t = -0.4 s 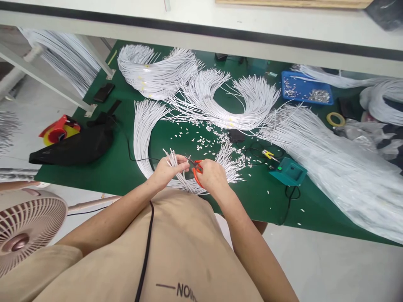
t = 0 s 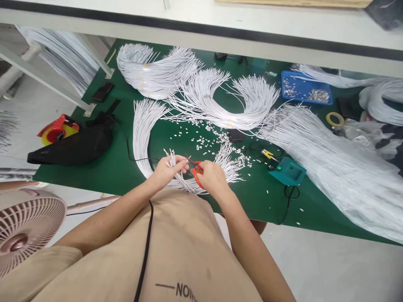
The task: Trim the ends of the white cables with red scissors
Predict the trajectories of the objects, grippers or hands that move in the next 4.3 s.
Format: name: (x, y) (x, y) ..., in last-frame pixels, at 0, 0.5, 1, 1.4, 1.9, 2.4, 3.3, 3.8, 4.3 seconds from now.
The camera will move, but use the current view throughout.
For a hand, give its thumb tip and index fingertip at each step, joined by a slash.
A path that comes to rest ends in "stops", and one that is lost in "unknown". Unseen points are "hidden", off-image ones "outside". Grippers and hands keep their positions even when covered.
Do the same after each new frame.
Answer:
red-handled scissors: (197, 170) (205, 161) (203, 163) (205, 164) (204, 164) (198, 170) (198, 169) (197, 171) (199, 166)
right hand: (195, 168)/(199, 172) (193, 159)/(191, 160) (193, 159)/(191, 161) (193, 159)/(191, 159) (194, 160)/(192, 161) (191, 164)/(190, 166) (199, 169)/(202, 171) (198, 169)/(203, 173) (194, 165)/(200, 168)

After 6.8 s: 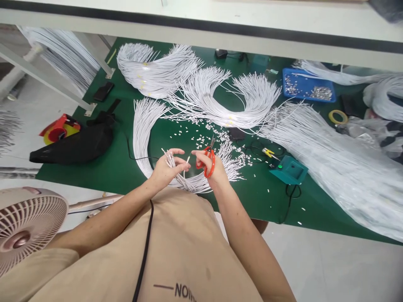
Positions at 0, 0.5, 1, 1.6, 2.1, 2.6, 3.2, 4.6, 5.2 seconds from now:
red-handled scissors: (209, 159) (198, 166) (200, 167) (207, 158) (197, 162) (198, 163) (204, 156) (198, 167) (197, 169)
bunch of white cables: (178, 174) (177, 174) (177, 174) (179, 170) (185, 168) (180, 167) (185, 169) (182, 171) (183, 172)
left hand: (189, 165)/(185, 153) (188, 164)/(188, 160) (189, 164)/(188, 159) (188, 162)/(188, 159) (192, 165)/(190, 156) (188, 154)/(185, 155) (196, 161)/(191, 159) (195, 162)/(192, 161) (195, 160)/(192, 164)
right hand: (196, 154)/(194, 160) (198, 164)/(201, 166) (201, 165)/(204, 168) (199, 152)/(197, 154) (190, 156)/(189, 156) (189, 158)/(190, 161) (194, 154)/(192, 155) (197, 167)/(201, 170) (196, 168)/(200, 170)

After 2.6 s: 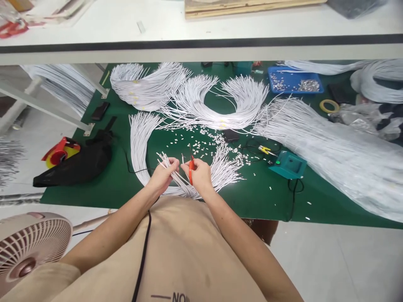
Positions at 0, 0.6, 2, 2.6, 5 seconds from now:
red-handled scissors: (191, 169) (195, 161) (193, 173) (192, 175) (197, 171)
left hand: (180, 161)/(178, 163) (188, 167)/(184, 165) (187, 168)/(186, 168) (187, 166)/(186, 170) unknown
right hand: (182, 164)/(184, 168) (185, 160)/(184, 162) (192, 172)/(196, 176) (191, 174)/(196, 176) (194, 168)/(193, 171)

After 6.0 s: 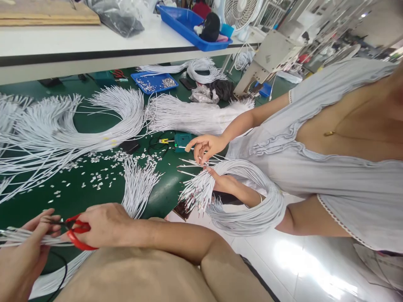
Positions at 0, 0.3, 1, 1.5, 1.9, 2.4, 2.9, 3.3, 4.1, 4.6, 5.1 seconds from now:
red-handled scissors: (76, 228) (162, 202) (201, 161) (190, 172) (181, 178) (180, 174) (194, 191) (186, 190) (180, 190) stops
bunch of white cables: (41, 239) (64, 233) (109, 204) (137, 186) (154, 182) (154, 181) stops
left hand: (58, 212)/(59, 210) (63, 206)/(68, 208) unknown
right hand: (68, 232)/(82, 230) (147, 204)/(156, 198) (202, 161)/(202, 165) (188, 170)/(191, 175) (182, 176)/(184, 181) (175, 171)/(174, 174) (183, 188)/(193, 195) (181, 188)/(189, 190) (181, 189)/(185, 186) (183, 187)/(187, 188) (184, 188)/(187, 188)

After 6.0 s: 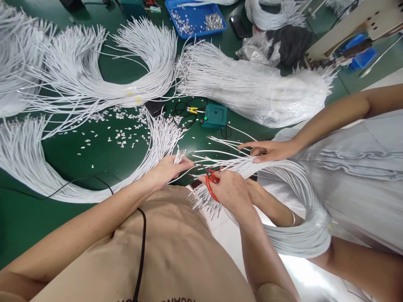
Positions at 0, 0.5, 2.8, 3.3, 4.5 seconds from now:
red-handled scissors: (211, 180) (210, 180) (109, 204) (80, 209) (112, 175)
bunch of white cables: (177, 162) (178, 162) (53, 240) (39, 228) (60, 175)
left hand: (194, 163)/(192, 166) (194, 164)/(193, 168) (15, 241)/(40, 224) (29, 229)/(43, 216) (56, 166)/(70, 165)
right hand: (201, 176)/(213, 186) (200, 176)/(211, 182) (96, 218)/(108, 199) (65, 222)/(74, 206) (99, 175)/(106, 177)

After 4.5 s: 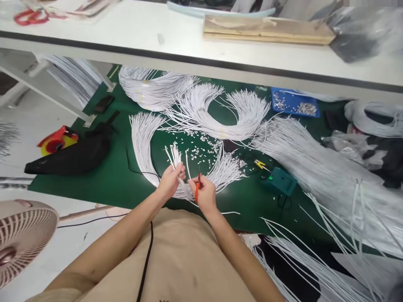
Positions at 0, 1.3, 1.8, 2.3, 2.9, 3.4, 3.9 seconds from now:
red-handled scissors: (198, 185) (210, 179) (218, 174) (215, 174) (208, 181) stops
bunch of white cables: (176, 167) (184, 171) (188, 168) (187, 169) (186, 172) (189, 174) (188, 175)
left hand: (183, 163)/(183, 164) (199, 179)/(197, 166) (202, 175)/(201, 163) (202, 175)/(201, 163) (198, 172)/(199, 174) (201, 175)/(201, 178) (203, 178)/(201, 177)
right hand: (192, 181)/(192, 184) (200, 174)/(198, 172) (208, 168)/(204, 168) (205, 167)/(202, 169) (202, 179)/(205, 180) (202, 181)/(206, 184) (205, 182)/(208, 185)

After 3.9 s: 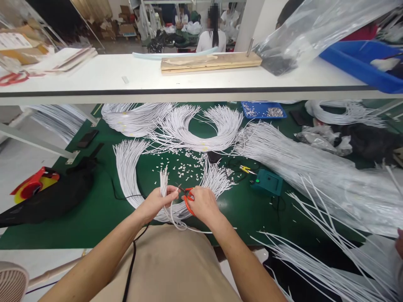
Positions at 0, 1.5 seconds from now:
red-handled scissors: (188, 197) (202, 199)

